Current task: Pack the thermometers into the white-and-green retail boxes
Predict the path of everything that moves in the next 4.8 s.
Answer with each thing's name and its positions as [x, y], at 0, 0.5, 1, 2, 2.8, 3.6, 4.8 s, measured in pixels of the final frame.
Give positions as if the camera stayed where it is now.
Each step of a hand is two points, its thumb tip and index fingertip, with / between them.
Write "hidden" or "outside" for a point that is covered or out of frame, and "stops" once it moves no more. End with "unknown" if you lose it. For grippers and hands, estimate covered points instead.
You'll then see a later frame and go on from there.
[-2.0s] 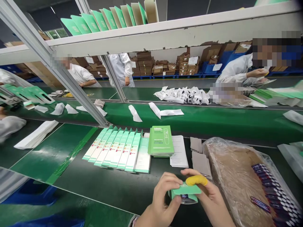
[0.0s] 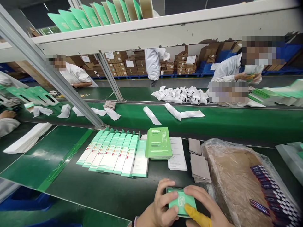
white-and-green retail box: [181, 202] [221, 126] [229, 111] [287, 107] stops
green instruction booklet: [159, 142] [159, 142] [159, 142] [158, 153] [173, 169] [176, 179] [200, 185]
white paper leaflet: [177, 154] [177, 154] [177, 154] [207, 149] [183, 185] [177, 184] [186, 187]
grey cloth pouch: [195, 146] [195, 146] [195, 146] [195, 146] [195, 146] [192, 145] [186, 171]
left hand: [178, 220]/[179, 213] [162, 193]/[165, 183] [162, 184]/[167, 181] [151, 155]/[149, 143] [177, 174]/[177, 164] [172, 172]/[168, 162] [186, 170]/[181, 155]
right hand: [187, 221]/[184, 193] [231, 129]/[228, 133] [222, 110]/[222, 108] [227, 172]/[218, 156] [190, 161]/[183, 154] [190, 142]/[191, 137] [190, 157]/[184, 148]

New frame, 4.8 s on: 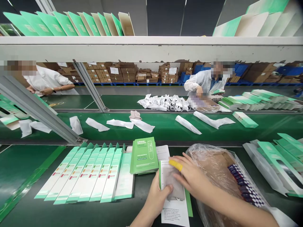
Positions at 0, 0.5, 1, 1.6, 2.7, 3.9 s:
green instruction booklet: [187, 197] [187, 190] [187, 184] outside [156, 186] [170, 202]
white paper leaflet: [174, 203] [174, 192] [173, 182] outside outside hidden
grey cloth pouch: [173, 183] [174, 186] [174, 189] outside hidden hidden
thermometer in white sleeve: [188, 124] [183, 119] [193, 144] [188, 202] [175, 221] [176, 217]
white-and-green retail box: [57, 173] [57, 173] [57, 173] [57, 173] [57, 173] [62, 170]
right hand: [177, 168]/[170, 158] [182, 119]/[184, 117] [187, 124]/[189, 124] [188, 168]/[185, 163] [172, 186]/[169, 171] [172, 194]/[169, 180]

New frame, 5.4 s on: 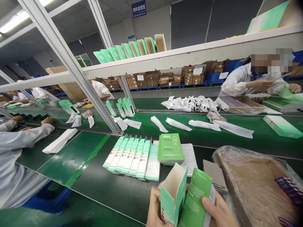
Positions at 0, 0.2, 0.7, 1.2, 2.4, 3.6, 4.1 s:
green instruction booklet: [196, 199] [218, 195] [212, 169] [183, 190] hidden hidden hidden
thermometer in white sleeve: [210, 205] [233, 211] [218, 180] [196, 190] [188, 193] hidden hidden
white-and-green retail box: [173, 195] [178, 183] [182, 190] [192, 192] [189, 192] [200, 194] [200, 195]
dark blue battery pack: hidden hidden hidden hidden [281, 216] [201, 193] hidden
left hand: [176, 221]/[171, 195] [179, 204]/[167, 176] [179, 194]/[179, 175] [200, 207]/[189, 179] [198, 203]/[190, 183] [195, 194]/[198, 184] [197, 206]/[197, 202]
right hand: [203, 194]/[193, 184] [228, 183]/[215, 173] [216, 166]/[217, 156] [194, 201]/[193, 173] [293, 219]/[276, 210] [206, 189]/[202, 179] [209, 206]/[202, 190]

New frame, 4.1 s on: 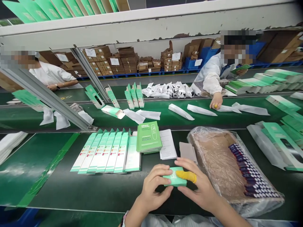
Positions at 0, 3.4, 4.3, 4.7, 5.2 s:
white-and-green retail box: [175, 177] [197, 86] stops
bunch of empty white-and-green boxes: [134, 96] [170, 94] [160, 94] [159, 96] [163, 95]
left hand: [171, 188]/[171, 185] [149, 115]/[151, 112] [149, 94]/[148, 93] [156, 99]/[149, 89] [160, 98]/[156, 90]
right hand: [182, 184]/[176, 173] [175, 98]/[177, 96] unknown

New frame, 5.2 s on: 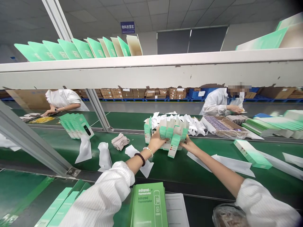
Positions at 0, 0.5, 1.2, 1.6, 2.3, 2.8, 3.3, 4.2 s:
bunch of empty white-and-green boxes: [172, 134] [173, 136] outside outside outside outside stops
green instruction booklet: [149, 206] [149, 206] [149, 206] [149, 206] [149, 206] [149, 206] outside outside
white paper leaflet: [176, 210] [176, 210] [176, 210] [176, 210] [176, 210] [176, 210] [176, 210] outside
left hand: [168, 138]/[164, 127] [168, 137]/[152, 120] outside/[40, 218] outside outside unknown
right hand: [177, 141]/[179, 131] [182, 145]/[181, 132] outside outside outside outside outside outside

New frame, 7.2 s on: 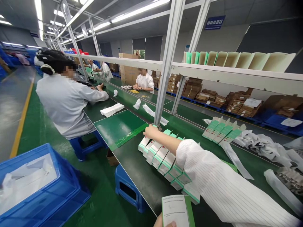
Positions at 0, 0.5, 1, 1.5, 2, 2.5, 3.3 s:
green instruction booklet: hidden [197, 224] outside outside outside outside outside
white paper leaflet: hidden [182, 220] outside outside outside outside outside
green instruction booklet: [224, 175] [224, 175] [226, 182] outside [233, 172] [222, 171] [222, 171]
right hand: [144, 133]/[146, 129] [190, 128]/[184, 126] [248, 203]/[236, 189] outside [256, 184]/[251, 186] outside outside

